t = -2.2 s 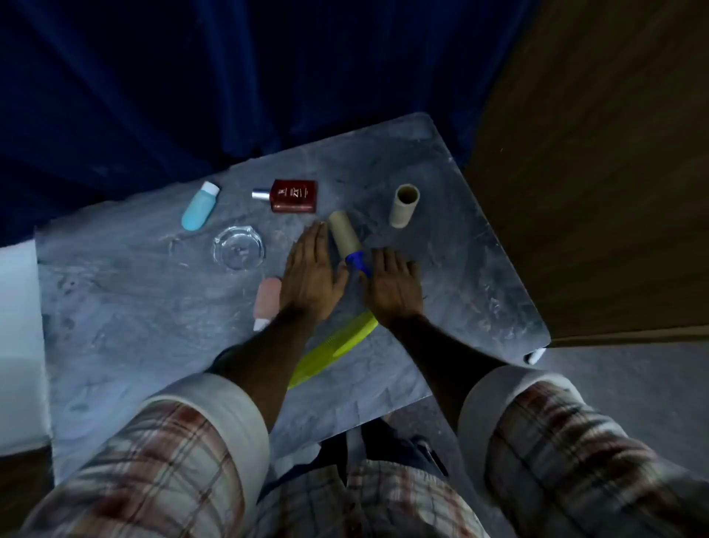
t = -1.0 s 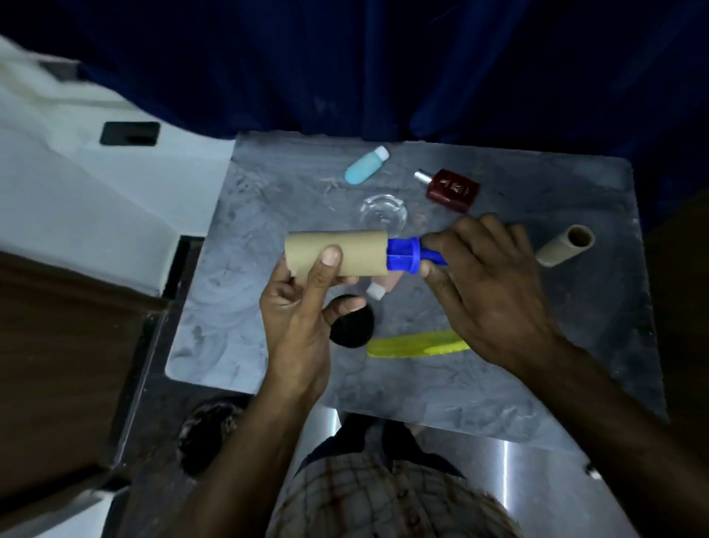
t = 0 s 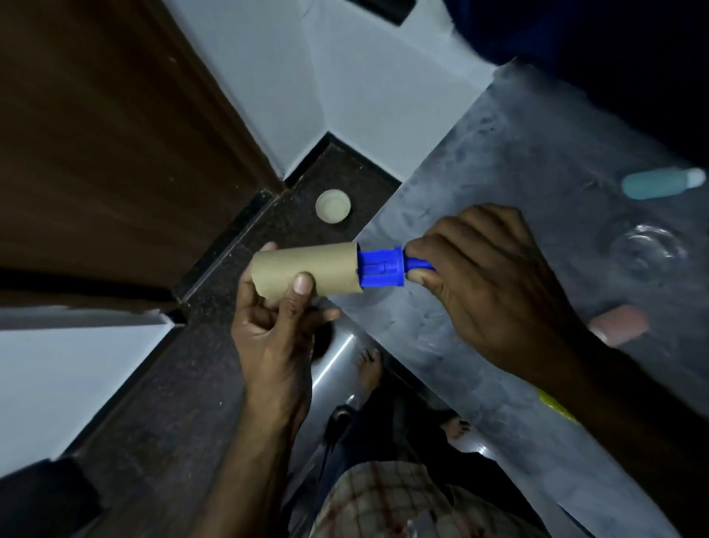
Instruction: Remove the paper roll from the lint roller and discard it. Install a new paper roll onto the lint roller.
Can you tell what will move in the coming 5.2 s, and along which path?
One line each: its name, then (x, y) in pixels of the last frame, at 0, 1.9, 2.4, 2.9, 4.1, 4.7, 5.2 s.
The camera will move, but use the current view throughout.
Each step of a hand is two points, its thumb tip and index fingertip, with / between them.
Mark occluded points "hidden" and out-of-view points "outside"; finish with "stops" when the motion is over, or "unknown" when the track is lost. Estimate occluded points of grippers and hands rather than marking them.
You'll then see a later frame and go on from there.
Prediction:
blue lint roller handle: (401, 266) (257, 296) (335, 302) (496, 314) outside outside outside
right hand: (426, 261)/(425, 259) (268, 289)/(260, 284) unknown

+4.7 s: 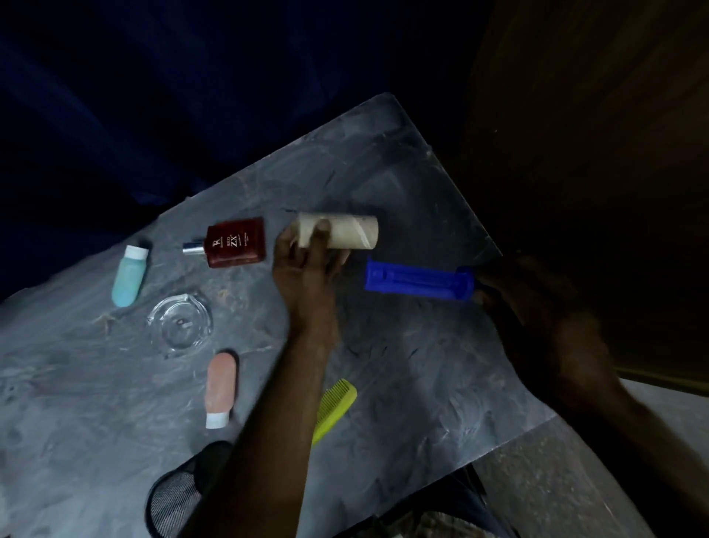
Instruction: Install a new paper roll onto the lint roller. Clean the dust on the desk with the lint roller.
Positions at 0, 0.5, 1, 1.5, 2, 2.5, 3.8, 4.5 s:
blue lint roller handle: (386, 315) (354, 274) (62, 419) outside (222, 350) (340, 312) (356, 268) (425, 232)
beige paper roll with white stripe: (279, 276) (173, 312) outside hidden (117, 363) (305, 291) (331, 241) (409, 201)

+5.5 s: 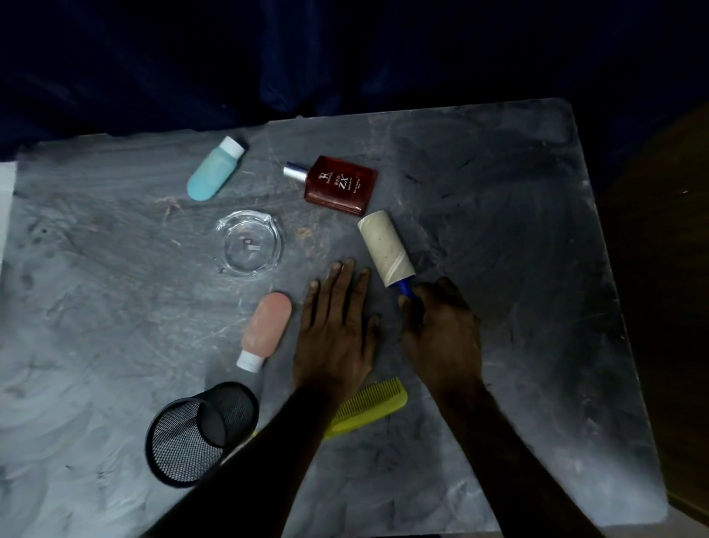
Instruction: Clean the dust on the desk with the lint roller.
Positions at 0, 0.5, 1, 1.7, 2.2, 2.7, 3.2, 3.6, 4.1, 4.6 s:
blue lint roller handle: (403, 285) (467, 269) (570, 280) (457, 277) (403, 291) (511, 274) (595, 294) (520, 276) (412, 287) (457, 275)
beige paper roll with white stripe: (385, 247) (461, 228) (580, 238) (447, 237) (386, 254) (512, 232) (607, 253) (520, 234) (398, 248) (450, 234)
right hand: (408, 298)/(415, 298) (470, 278)/(478, 276) (559, 317)/(579, 305) (461, 294)/(466, 295) (406, 304)/(412, 308) (510, 283)/(517, 283) (592, 330)/(609, 325) (517, 294)/(526, 294) (419, 299)/(425, 302) (458, 282)/(465, 283)

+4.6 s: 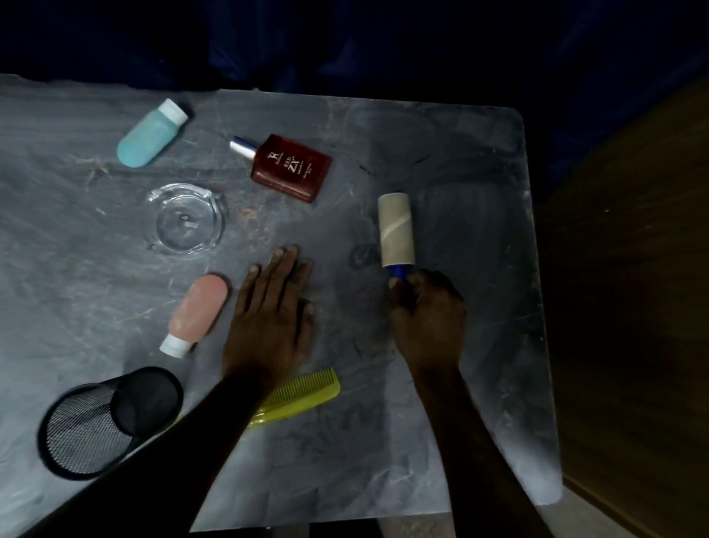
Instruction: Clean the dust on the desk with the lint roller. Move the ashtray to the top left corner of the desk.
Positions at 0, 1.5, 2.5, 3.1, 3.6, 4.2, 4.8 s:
blue lint roller handle: (399, 271) (362, 272) (343, 273) (343, 274) (330, 277) (318, 274) (318, 274)
beige paper roll with white stripe: (395, 230) (353, 232) (340, 233) (340, 231) (326, 234) (314, 231) (314, 231)
left hand: (306, 298)/(300, 254) (304, 301)/(300, 255) (305, 300)/(298, 255) (306, 299)/(298, 255) (200, 364)/(191, 299) (136, 222)/(125, 194) (148, 221)/(138, 213)
right hand: (399, 277)/(406, 279) (363, 283)/(369, 285) (337, 276)/(350, 282) (334, 274)/(364, 280) (324, 283)/(361, 289) (300, 289)/(340, 291) (174, 244)/(196, 239)

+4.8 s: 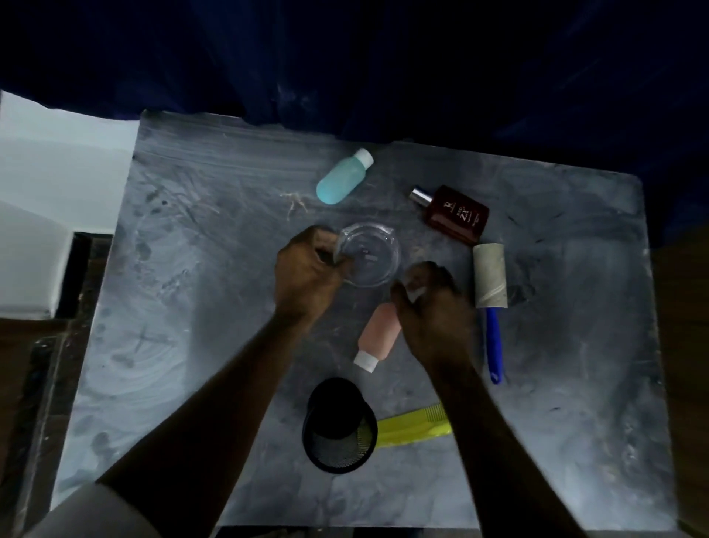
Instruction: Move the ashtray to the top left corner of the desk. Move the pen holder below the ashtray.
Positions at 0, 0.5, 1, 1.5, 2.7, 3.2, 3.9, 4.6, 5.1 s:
clear glass ashtray: (367, 254) (270, 260) (256, 265) (227, 215) (210, 186) stops
black mesh pen holder: (339, 426) (339, 426) (339, 426) (339, 426) (339, 426) (336, 426) (192, 246) stops
left hand: (359, 257)/(343, 247) (233, 267)/(222, 244) (219, 268)/(217, 247) (193, 218)/(198, 200) (179, 218)/(177, 197) (315, 478)/(319, 388) (215, 274)/(162, 228) (219, 273)/(166, 238) (222, 273)/(168, 243)
right hand: (395, 281)/(406, 277) (293, 261)/(293, 253) (279, 257)/(295, 266) (251, 206)/(269, 209) (308, 214)/(318, 224) (372, 444)/(358, 407) (223, 236)/(222, 216) (227, 237)/(223, 221) (262, 213)/(261, 195)

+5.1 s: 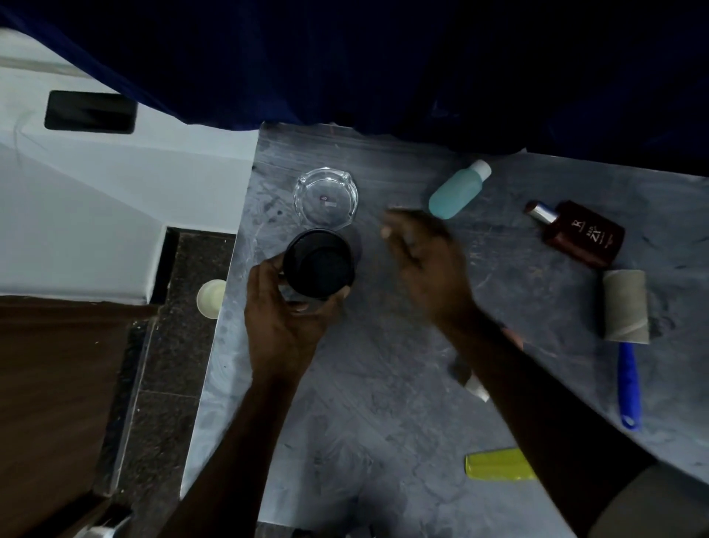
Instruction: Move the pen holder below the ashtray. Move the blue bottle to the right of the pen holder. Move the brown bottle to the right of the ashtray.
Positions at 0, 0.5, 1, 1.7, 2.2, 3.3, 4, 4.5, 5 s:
light blue bottle with white cap: (459, 190) (461, 189) (474, 197) (538, 322) (545, 328) (545, 328) hidden hidden hidden
red-brown perfume bottle: (580, 234) (580, 234) (580, 234) (580, 234) (583, 234) (521, 235) (413, 189) (392, 186) (393, 187)
left hand: (344, 289)/(295, 256) (343, 291)/(290, 263) (343, 293)/(287, 259) (343, 372)/(310, 339) (431, 365)/(419, 329) (523, 292)/(497, 236) (420, 227)/(379, 186) (411, 233)/(379, 190) (404, 224)/(363, 188)
right hand: (391, 231)/(387, 211) (480, 202)/(453, 168) (492, 198)/(479, 177) (538, 322)/(539, 303) (598, 254)/(618, 212) (521, 222)/(540, 206) (427, 196)/(430, 164) (407, 195)/(404, 167) (408, 196)/(404, 169)

